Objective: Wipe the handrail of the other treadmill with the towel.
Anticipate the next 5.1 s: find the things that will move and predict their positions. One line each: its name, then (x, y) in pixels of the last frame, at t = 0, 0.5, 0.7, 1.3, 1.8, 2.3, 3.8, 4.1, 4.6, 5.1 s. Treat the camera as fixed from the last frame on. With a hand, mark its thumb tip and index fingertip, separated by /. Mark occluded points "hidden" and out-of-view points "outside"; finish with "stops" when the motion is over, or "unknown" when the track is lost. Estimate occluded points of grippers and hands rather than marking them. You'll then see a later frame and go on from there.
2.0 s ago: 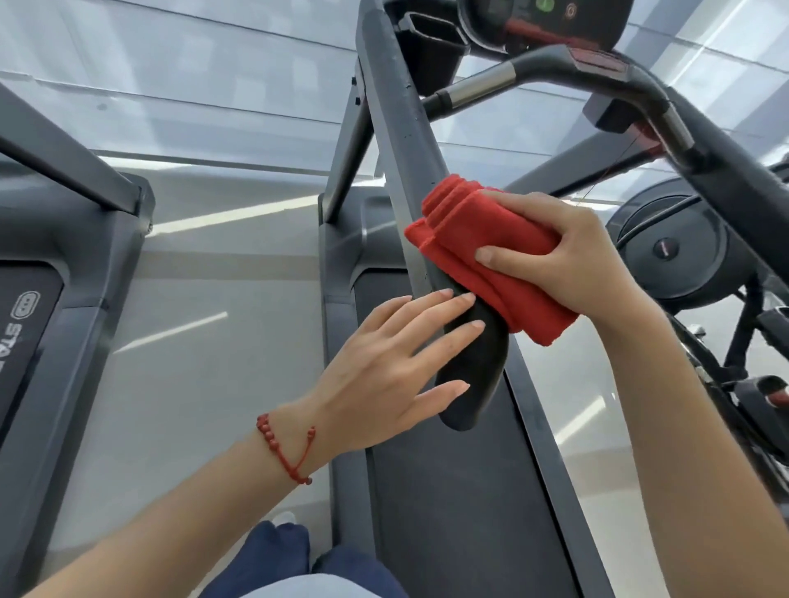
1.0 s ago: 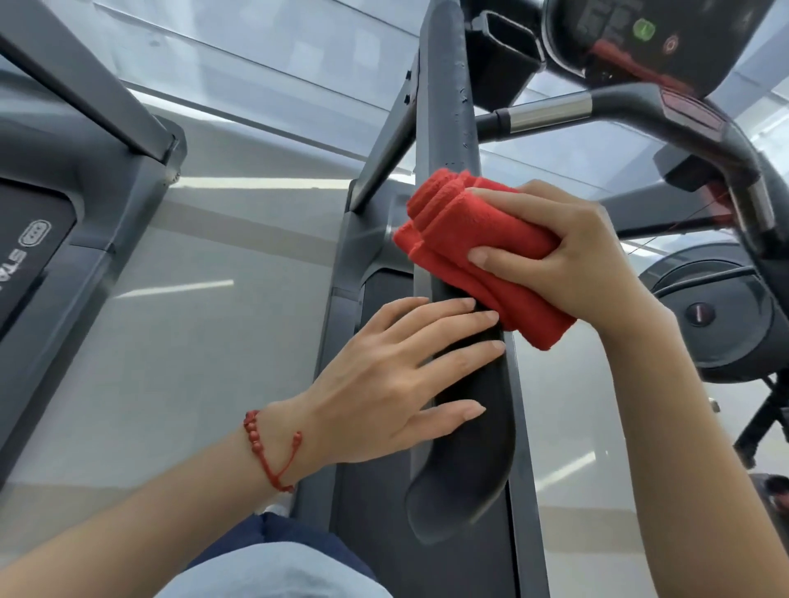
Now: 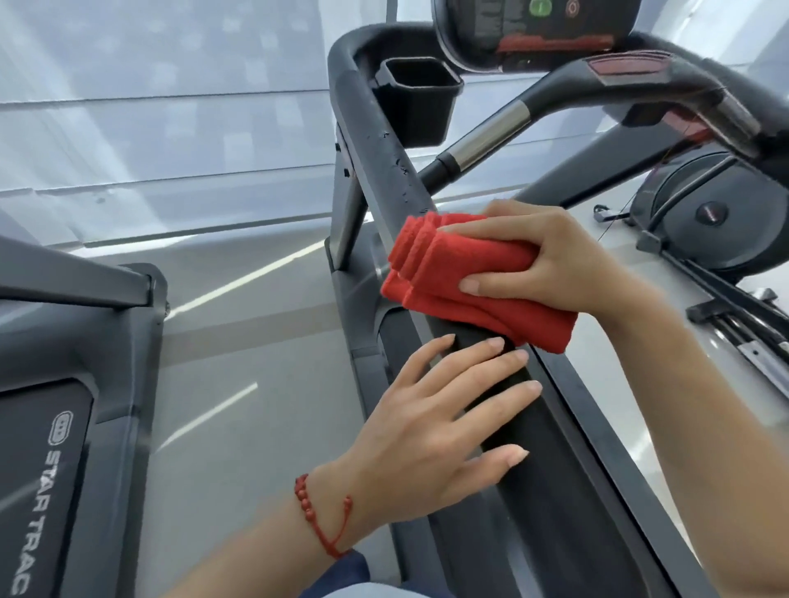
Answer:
red folded towel: (478, 279) (453, 234) (439, 211) (416, 168) (403, 145) (391, 124) (408, 87) (421, 87) (447, 82) (453, 74)
left hand: (521, 419)/(523, 375) (496, 349)/(499, 314) (489, 330)/(491, 305) (455, 281)/(466, 267) (427, 236)/(442, 220) (414, 184)/(424, 173) (375, 108)/(386, 105) (373, 92)/(381, 95) (376, 84)/(384, 92) (373, 85)/(389, 93)
right hand: (455, 277)/(436, 221) (431, 229)/(420, 181) (417, 205)/(408, 156) (398, 163)/(392, 120) (381, 141)/(378, 106) (372, 118)/(365, 88) (396, 76)/(410, 52) (409, 75)/(425, 53) (435, 65)/(454, 50) (437, 55)/(450, 42)

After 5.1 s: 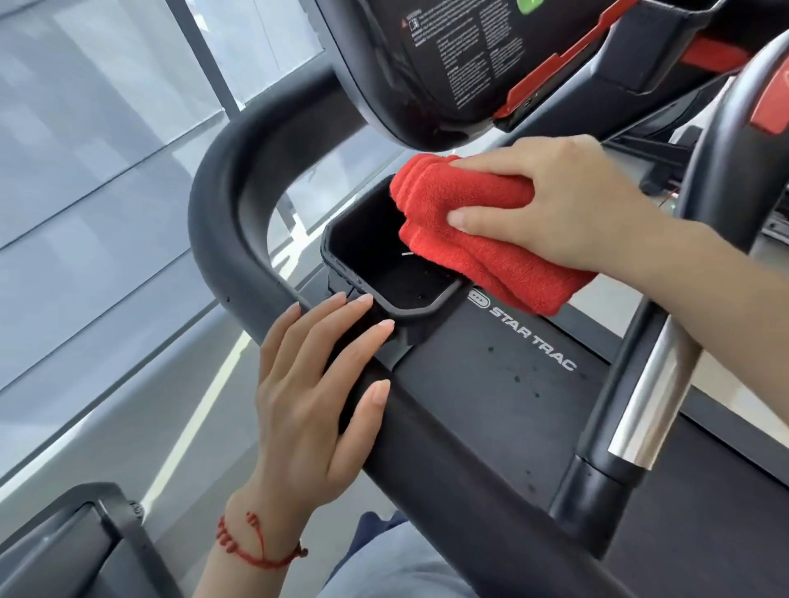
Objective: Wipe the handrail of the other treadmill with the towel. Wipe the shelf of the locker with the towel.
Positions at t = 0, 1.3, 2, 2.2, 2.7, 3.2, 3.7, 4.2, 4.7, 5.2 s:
red folded towel: (489, 231) (389, 271) (388, 300) (361, 308) (134, 524) outside outside outside outside outside
left hand: (371, 360)/(384, 320) (340, 372)/(337, 328) (339, 402)/(323, 347) (315, 447)/(286, 393) outside outside outside outside outside outside
right hand: (444, 211)/(438, 156) (333, 253)/(325, 212) (327, 292)/(321, 220) (298, 305)/(289, 213) (10, 577)/outside outside outside outside outside outside

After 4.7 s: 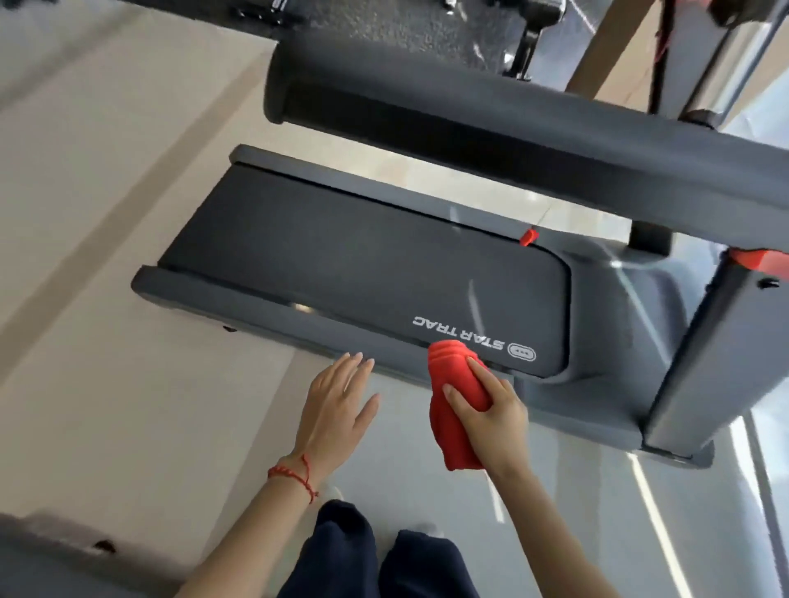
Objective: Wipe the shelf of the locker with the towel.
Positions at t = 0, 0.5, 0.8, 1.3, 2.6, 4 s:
red folded towel: (460, 404) (295, 372) (221, 356) (114, 345) outside outside
left hand: (375, 391)/(368, 361) (212, 409)/(196, 385) (105, 412)/(121, 425) outside/(15, 442) outside outside
right hand: (445, 386)/(464, 355) (273, 362)/(283, 328) (195, 353)/(196, 319) (84, 345)/(80, 316) outside outside

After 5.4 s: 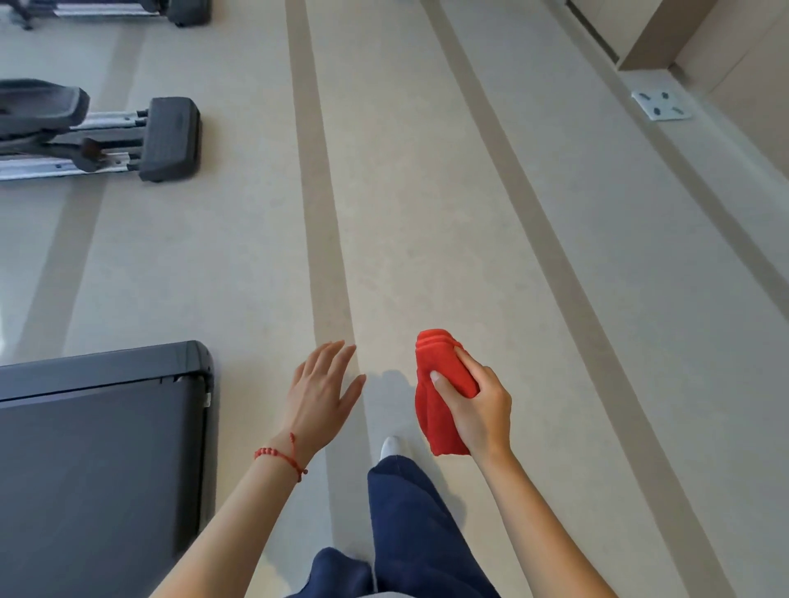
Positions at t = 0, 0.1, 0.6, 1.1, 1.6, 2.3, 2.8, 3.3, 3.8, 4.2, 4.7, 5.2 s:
red folded towel: (445, 391) (450, 349) (434, 223) (397, 108) (394, 36) outside outside outside outside outside outside outside
left hand: (359, 375)/(348, 348) (365, 334)/(354, 309) (361, 214)/(351, 199) (335, 101)/(327, 92) (347, 37)/(338, 33) outside outside outside outside outside outside outside
right hand: (435, 371)/(454, 343) (441, 329)/(457, 304) (425, 207)/(438, 192) (389, 93)/(403, 85) (388, 24)/(397, 18) outside outside outside outside outside outside outside

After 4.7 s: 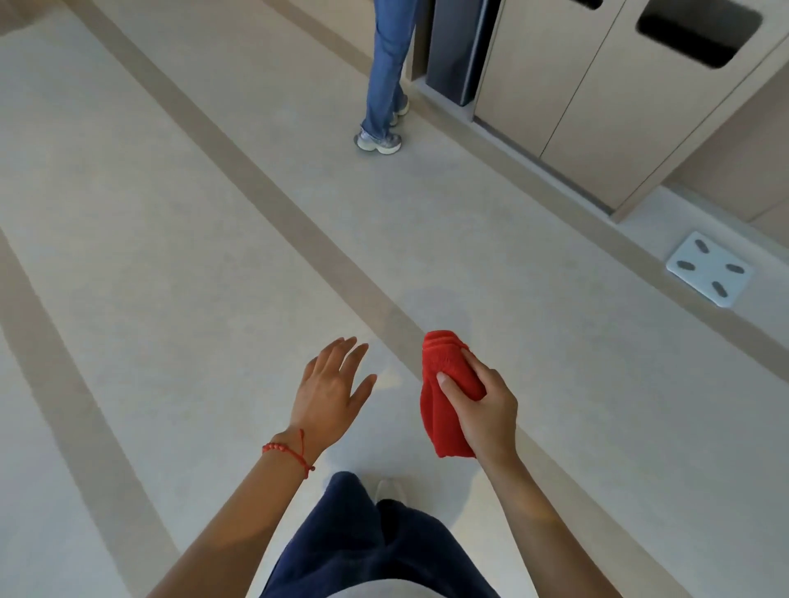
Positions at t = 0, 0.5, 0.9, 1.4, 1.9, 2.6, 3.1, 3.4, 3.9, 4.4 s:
red folded towel: (450, 393) (488, 297) (509, 247) (592, 168) (645, 101) (721, 27) outside outside outside outside
left hand: (371, 377)/(361, 348) (442, 236)/(429, 244) (482, 185)/(469, 199) (565, 109)/(545, 128) (623, 48)/(600, 74) (691, 1)/(677, 13) outside outside outside outside
right hand: (441, 373)/(459, 346) (489, 277)/(516, 270) (516, 230)/(542, 230) (599, 151)/(621, 154) (651, 86)/(670, 89) (728, 14)/(745, 16) outside outside outside outside

